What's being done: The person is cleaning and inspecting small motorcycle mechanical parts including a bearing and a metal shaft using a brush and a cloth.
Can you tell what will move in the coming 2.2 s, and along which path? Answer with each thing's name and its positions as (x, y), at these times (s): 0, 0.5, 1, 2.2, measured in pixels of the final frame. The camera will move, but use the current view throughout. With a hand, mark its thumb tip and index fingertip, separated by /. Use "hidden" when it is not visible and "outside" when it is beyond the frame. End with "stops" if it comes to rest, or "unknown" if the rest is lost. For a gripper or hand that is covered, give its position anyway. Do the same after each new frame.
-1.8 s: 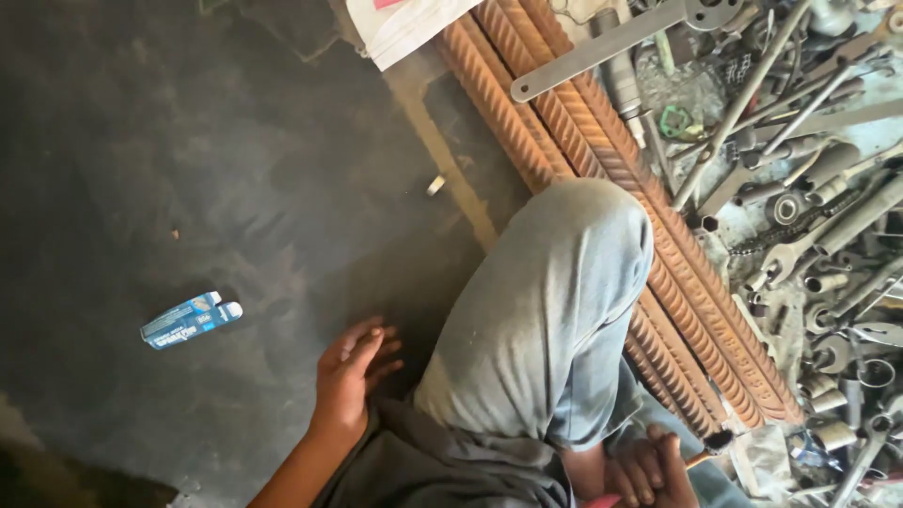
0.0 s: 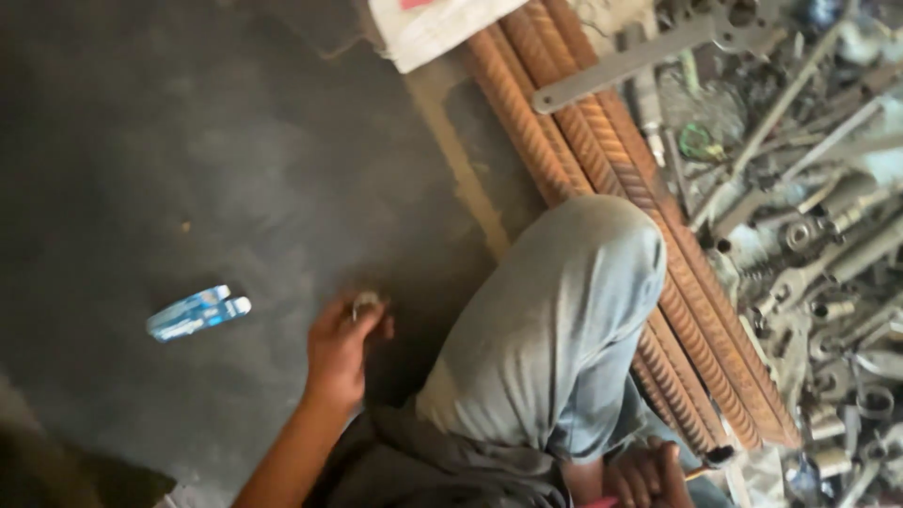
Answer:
small ball bearing with a red seal: (367, 305) (352, 405) (318, 327) (362, 373)
red and yellow toothbrush: (660, 483) (687, 475) (714, 467) (679, 473)
left hand: (376, 307)/(374, 298) (333, 404)/(352, 399) (325, 367)/(333, 355) (356, 385)/(362, 365)

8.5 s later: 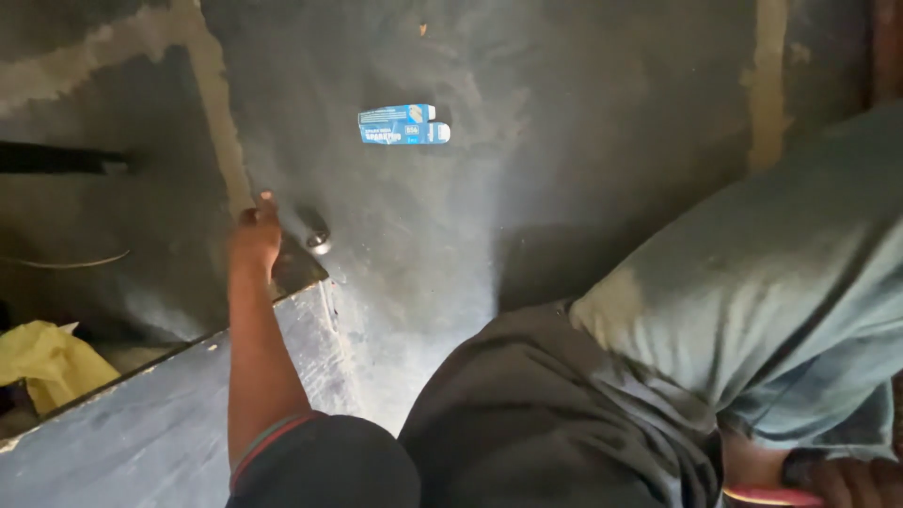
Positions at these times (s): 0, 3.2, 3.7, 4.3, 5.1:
small ball bearing with a red seal: (319, 243) hidden (475, 50) (496, 144) (493, 201)

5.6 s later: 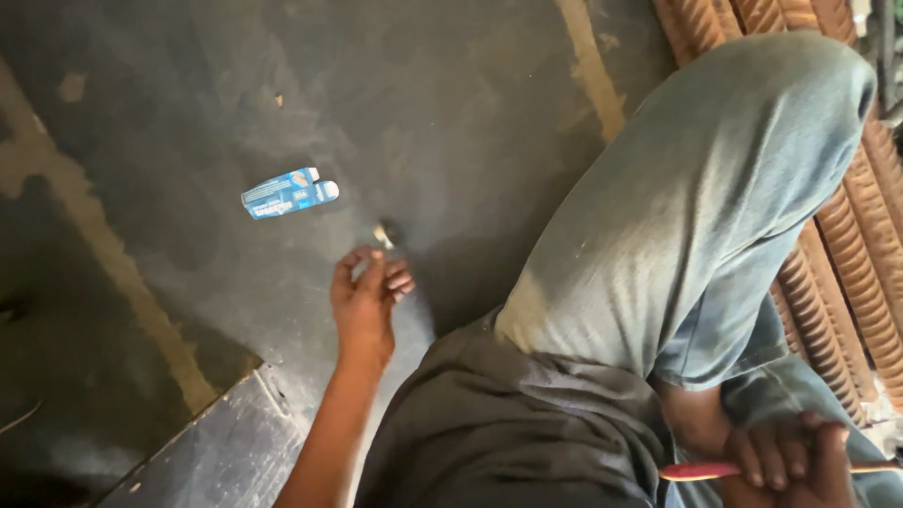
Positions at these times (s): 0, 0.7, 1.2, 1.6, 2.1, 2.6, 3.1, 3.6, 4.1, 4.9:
small ball bearing with a red seal: (384, 236) (259, 107) (309, 160) (341, 151) (552, 292) outside outside outside (897, 458) (841, 422)
red and yellow toothbrush: (790, 470) (786, 488) (774, 477) (765, 466) (697, 507) outside outside outside outside (804, 471)
left hand: (377, 256)/(371, 249) (210, 66)/(218, 73) (247, 174)/(267, 184) (350, 200)/(325, 152) (426, 211)/(440, 187) outside outside outside (893, 471)/outside (836, 417)/(867, 378)
right hand: (853, 434)/(814, 436) (847, 446)/(817, 445) (836, 442)/(795, 449) (819, 434)/(789, 441) (737, 489)/(725, 460) outside outside outside (779, 495)/(873, 505) (756, 467)/(848, 460)

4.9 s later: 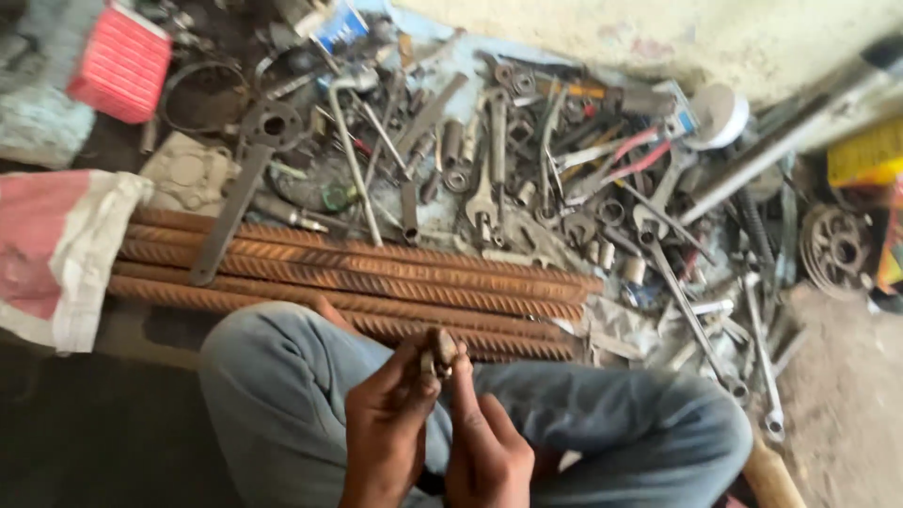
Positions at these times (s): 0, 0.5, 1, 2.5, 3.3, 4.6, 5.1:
small ball bearing with a red seal: (435, 363) (423, 355) (403, 342) (477, 362) outside hidden hidden
red and yellow toothbrush: (463, 398) (460, 392) (438, 418) (481, 447) (492, 470) (546, 253) (542, 244)
silver double open-ended wrench: (484, 179) (484, 179) (484, 179) (484, 179) (484, 179) (484, 179) (473, 116)
left hand: (423, 371)/(419, 329) (423, 381)/(410, 340) (411, 369)/(405, 329) (483, 382)/(487, 342) outside (455, 202)/(440, 180) (452, 205)/(456, 178)
right hand: (459, 422)/(455, 375) (462, 418)/(459, 367) (446, 422)/(443, 380) (481, 464)/(476, 410) (484, 480)/(488, 431) (547, 238)/(544, 224) (542, 237)/(537, 225)

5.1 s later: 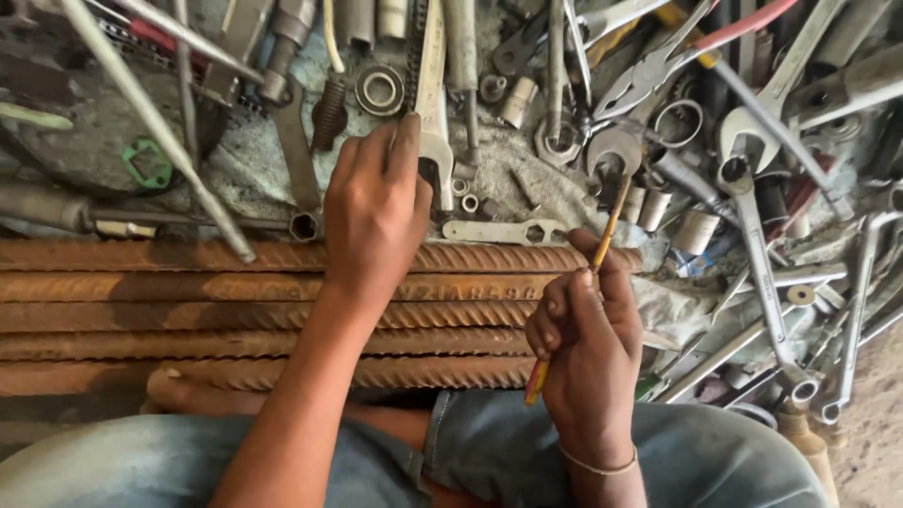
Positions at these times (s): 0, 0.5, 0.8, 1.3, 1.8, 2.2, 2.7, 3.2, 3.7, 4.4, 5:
red and yellow toothbrush: (581, 286) (601, 337) (679, 369) (700, 404) outside outside outside (451, 503) outside outside (433, 504)
silver double open-ended wrench: (430, 87) (429, 224) outside (394, 436) (408, 464) (368, 455) (344, 435) (344, 427) (362, 430) (355, 418) (355, 433)
left hand: (410, 169)/(414, 123) (380, 237)/(387, 185) outside (247, 418)/(275, 419) (251, 453)/(308, 478) (178, 482)/(248, 489) (127, 454)/(211, 469) (100, 463)/(263, 408) (128, 449)/(257, 412) (158, 424)/(264, 398) (162, 464)/(241, 397)
right hand: (584, 276)/(575, 236) (604, 316)/(603, 281) (702, 340)/(693, 322) (720, 385)/(717, 346) outside/(604, 497) outside/(552, 466) outside/(560, 452) (420, 487)/(408, 450) outside outside/(366, 490) outside/(379, 481)

